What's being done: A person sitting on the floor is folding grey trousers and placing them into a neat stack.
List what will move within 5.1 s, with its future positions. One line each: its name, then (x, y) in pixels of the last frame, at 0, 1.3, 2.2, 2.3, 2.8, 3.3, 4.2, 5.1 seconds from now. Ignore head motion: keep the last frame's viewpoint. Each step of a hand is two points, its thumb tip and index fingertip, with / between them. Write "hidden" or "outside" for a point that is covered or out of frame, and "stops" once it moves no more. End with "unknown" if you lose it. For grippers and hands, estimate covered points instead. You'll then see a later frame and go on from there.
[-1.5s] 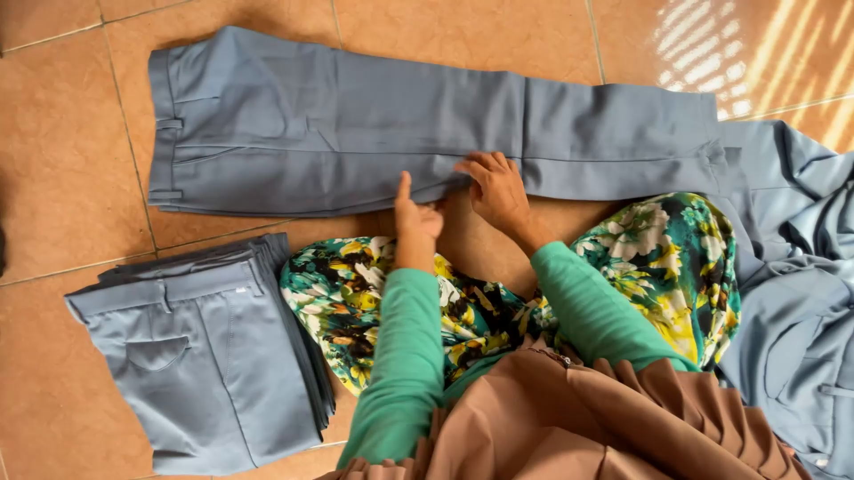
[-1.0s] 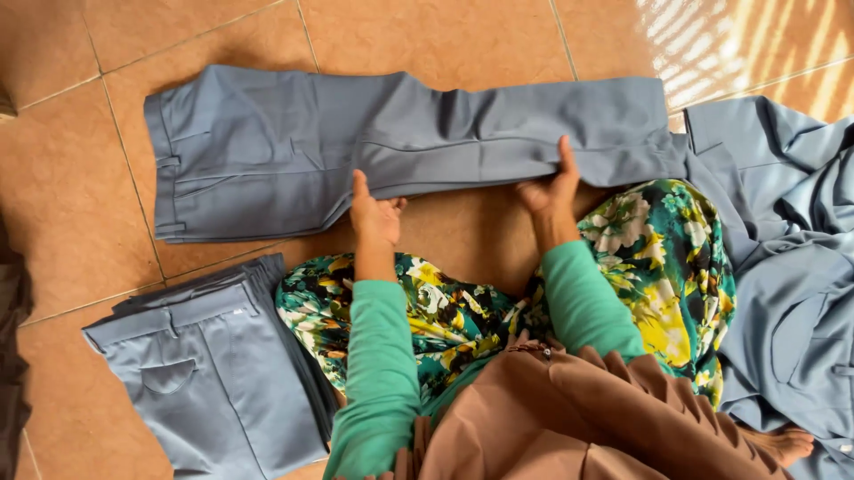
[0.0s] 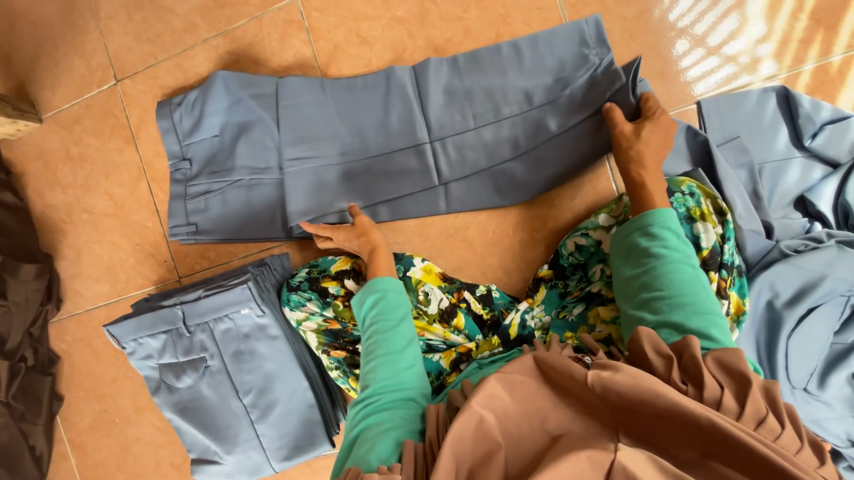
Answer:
grey trousers: (394, 147) (402, 145) (407, 149) (409, 150) (474, 142) (421, 148) (507, 131) (450, 154)
left hand: (349, 207)/(299, 228) (396, 203)/(397, 197) (431, 186)/(422, 168) (450, 177)/(437, 153) (605, 164)/(602, 150) (438, 167)/(420, 165) (538, 189)/(514, 153) (383, 207)/(366, 194)
right hand: (609, 106)/(643, 124) (644, 146)/(650, 123) (622, 139)/(656, 111) (628, 119)/(642, 112) (717, 54)/outside (510, 137)/(515, 105) (629, 99)/(631, 55) (507, 198)/(507, 168)

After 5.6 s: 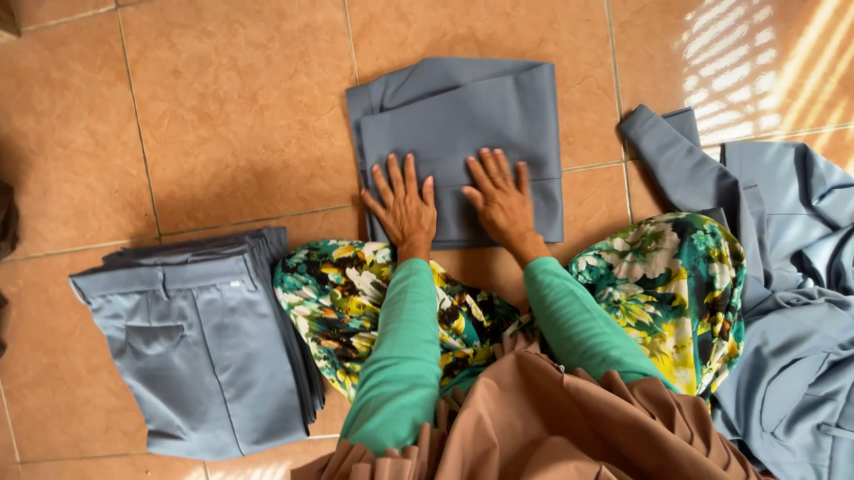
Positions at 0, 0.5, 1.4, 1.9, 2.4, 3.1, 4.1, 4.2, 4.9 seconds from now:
grey trousers: (458, 149) (458, 140) (458, 140) (458, 140) (479, 142) (434, 181) (462, 158) (457, 171) (154, 284)
left hand: (430, 180)/(409, 157) (424, 178)/(407, 152) (424, 169)/(406, 144) (416, 168)/(401, 145) (429, 195)/(403, 199) (414, 196)/(385, 190) (463, 215)/(445, 218) (455, 222)/(437, 220) (118, 422)/(114, 413)
right hand: (465, 190)/(470, 158) (434, 172)/(442, 132) (515, 89)/(538, 52) (517, 186)/(521, 153) (507, 248)/(519, 175) (533, 243)/(509, 211) (520, 205)/(521, 200) (534, 173)/(524, 177) (205, 157)/(206, 109)

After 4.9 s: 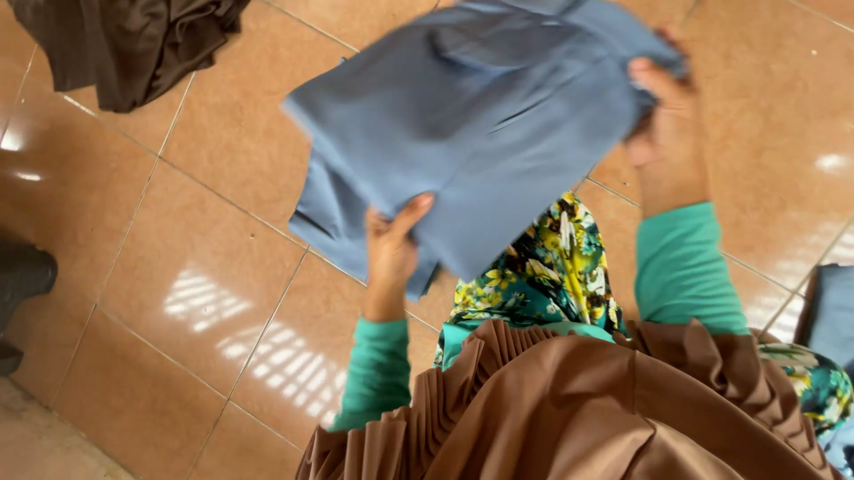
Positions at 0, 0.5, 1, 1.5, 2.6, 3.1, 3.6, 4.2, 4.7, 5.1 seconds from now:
grey trousers: (480, 120) (381, 182) (377, 179) (420, 184) stops
left hand: (430, 199)/(418, 190) (362, 262)/(337, 261) (363, 239)/(326, 229) (447, 167)/(428, 140) (670, 198)/(668, 165) (829, 379)/outside (818, 465)/(838, 454) (853, 344)/(851, 337) (797, 248)/(815, 239) (798, 383)/(792, 372)
right hand: (631, 65)/(662, 33) (461, 150)/(480, 114) (474, 146)/(471, 116) (454, 167)/(449, 130) (672, 204)/(702, 177) (839, 369)/outside outside outside outside outside

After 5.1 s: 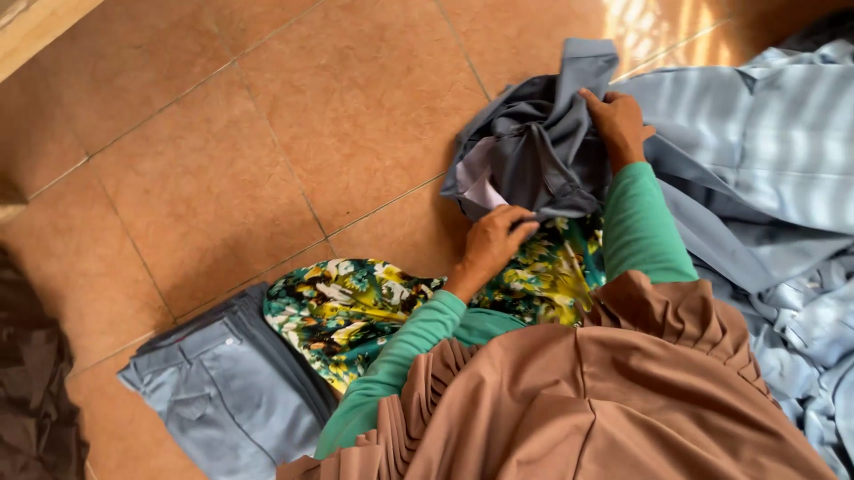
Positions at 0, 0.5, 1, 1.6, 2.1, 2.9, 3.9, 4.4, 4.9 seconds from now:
grey trousers: (654, 153) (486, 165) (466, 175) (455, 173) (413, 164) (370, 158) (385, 176) (357, 171) (284, 162)
left hand: (535, 225)/(530, 219) (310, 203)/(314, 200) (353, 235)/(342, 239) (326, 199)/(335, 216) (228, 266)/(250, 282) (336, 240)/(324, 226) (345, 255)/(347, 254) (287, 236)/(283, 219) (137, 240)/(134, 222)
right hand: (579, 89)/(599, 118) (385, 107)/(379, 85) (392, 233)/(372, 217) (414, 234)/(390, 208) (436, 226)/(406, 208) (393, 199)/(395, 192) (408, 249)/(417, 241) (416, 204)/(418, 199) (376, 166)/(374, 163)

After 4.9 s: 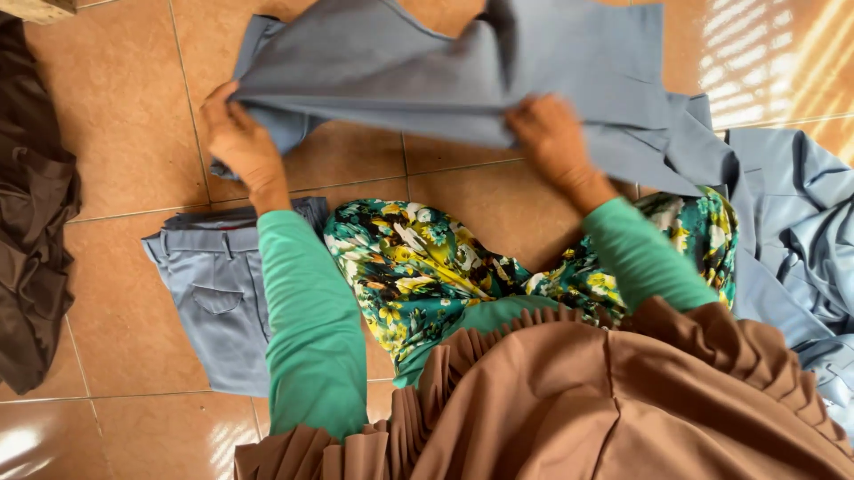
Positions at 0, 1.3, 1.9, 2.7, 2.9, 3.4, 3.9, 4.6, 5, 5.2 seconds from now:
grey trousers: (467, 80) (408, 115) (405, 124) (406, 125) (408, 122) (519, 113) (449, 123) (436, 122) (436, 122) (446, 124)
left hand: (228, 104)/(233, 83) (365, 138)/(361, 154) (382, 182)/(380, 193) (418, 158)/(415, 143) (436, 155)/(431, 143) (619, 152)/(613, 139) (426, 126)/(427, 150) (464, 156)/(452, 126) (375, 110)/(370, 105) (292, 64)/(273, 61)
right hand: (511, 119)/(511, 116) (598, 100)/(608, 107) (591, 179)/(602, 180) (577, 168)/(593, 165) (597, 141)/(615, 120) (759, 86)/(765, 41) (486, 149)/(497, 108) (546, 124)/(564, 100) (448, 121)/(454, 95) (454, 122)/(456, 95)

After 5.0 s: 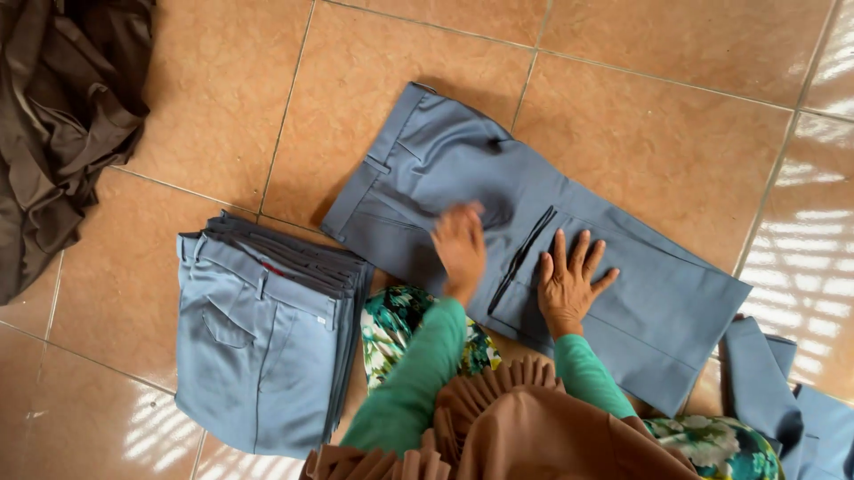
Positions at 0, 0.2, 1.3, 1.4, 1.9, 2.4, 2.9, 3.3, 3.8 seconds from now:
grey trousers: (527, 247) (536, 250) (549, 246) (548, 241) (539, 239) (642, 317) (580, 277) (567, 274) (600, 300)
left hand: (480, 218)/(476, 209) (416, 132)/(399, 120) (388, 175)/(375, 165) (388, 176)/(359, 148) (545, 320)/(546, 288) (647, 392)/(648, 359) (502, 283)/(497, 269) (461, 276)/(450, 248) (543, 322)/(535, 284)
right hand: (545, 258)/(560, 234) (550, 263)/(564, 238) (544, 208)/(566, 185) (587, 218)/(603, 192) (681, 358)/(727, 360) (814, 423)/(828, 386) (588, 335)/(605, 310) (586, 354)/(602, 325) (556, 321)/(572, 300)

